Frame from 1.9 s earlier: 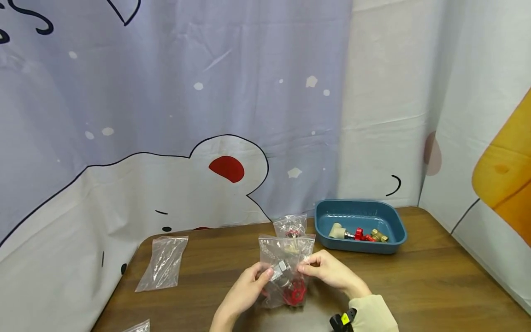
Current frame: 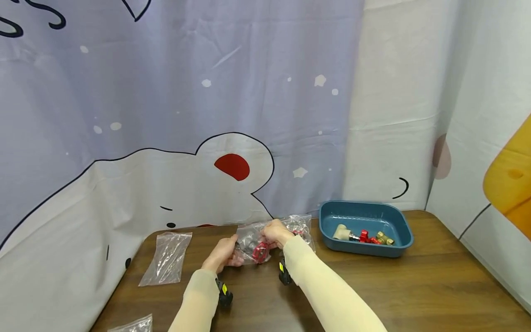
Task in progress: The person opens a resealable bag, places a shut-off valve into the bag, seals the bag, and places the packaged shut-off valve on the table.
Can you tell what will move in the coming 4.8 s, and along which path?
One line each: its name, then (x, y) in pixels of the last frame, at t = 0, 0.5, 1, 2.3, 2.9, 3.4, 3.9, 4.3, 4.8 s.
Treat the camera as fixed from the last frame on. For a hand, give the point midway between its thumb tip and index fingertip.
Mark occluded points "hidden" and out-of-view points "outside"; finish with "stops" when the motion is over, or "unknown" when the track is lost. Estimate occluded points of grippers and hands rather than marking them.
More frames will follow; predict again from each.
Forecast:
clear resealable bag: (136, 326) (136, 326) (136, 326) (142, 331) (151, 329) (158, 327) (211, 318) (240, 303) (261, 288)
left hand: (240, 239) (239, 240) (234, 243) (148, 302) unknown
right hand: (260, 233) (263, 236) (268, 233) (253, 257) (251, 262) (248, 265) (235, 266) (244, 268) (268, 257)

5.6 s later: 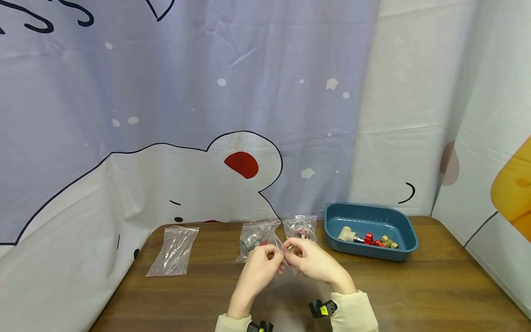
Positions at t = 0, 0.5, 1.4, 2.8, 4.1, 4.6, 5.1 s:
left hand: (283, 256) (271, 262) (273, 264) (268, 266) (267, 268) stops
right hand: (283, 251) (293, 250) (293, 253) (333, 226) (383, 230) unknown

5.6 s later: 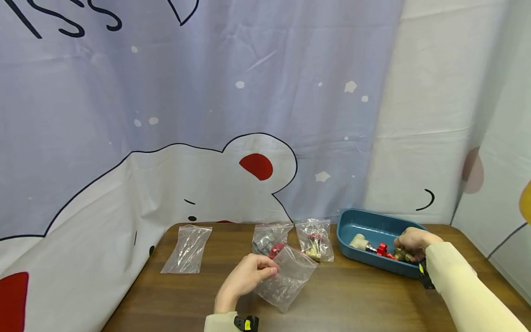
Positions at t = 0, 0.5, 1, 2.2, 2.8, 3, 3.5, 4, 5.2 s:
brass valve with red handle: (400, 255) (401, 253) (387, 224) (314, 242) (313, 248) (311, 250) (306, 254) (302, 256) (304, 263)
left hand: (278, 270) (278, 270) (279, 269) (282, 268) (287, 265) (289, 266) (295, 262) (300, 263) (296, 246)
right hand: (395, 248) (393, 245) (383, 216) (311, 232) (308, 241) (306, 243) (301, 247) (297, 250) (300, 243)

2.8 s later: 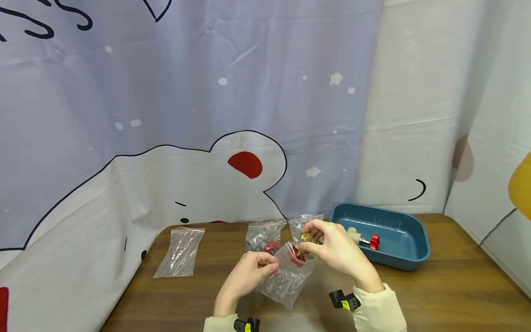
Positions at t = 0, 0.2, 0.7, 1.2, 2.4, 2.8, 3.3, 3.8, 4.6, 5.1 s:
clear resealable bag: (287, 278) (287, 277) (288, 278) (287, 278) (289, 276) (289, 268) (290, 265) (302, 265) (306, 270) (307, 270)
brass valve with red handle: (304, 247) (302, 249) (297, 253) (293, 256) (296, 262) (296, 263) (295, 261) (308, 268) (312, 275) (312, 275)
left hand: (279, 265) (282, 265) (288, 261) (292, 263) (288, 245) (287, 243) (284, 240) (287, 250) stops
right hand: (299, 240) (298, 242) (293, 247) (289, 250) (291, 242) (304, 254) (305, 249) (315, 244) (322, 251) (321, 242)

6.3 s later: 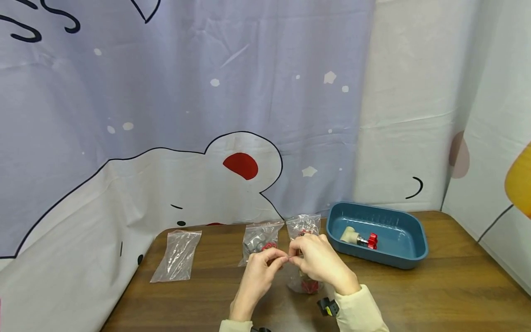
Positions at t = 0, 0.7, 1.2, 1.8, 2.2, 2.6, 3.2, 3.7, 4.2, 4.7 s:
right hand: (290, 259) (293, 260) (296, 260) (298, 259) (301, 260) (302, 261) (303, 260) stops

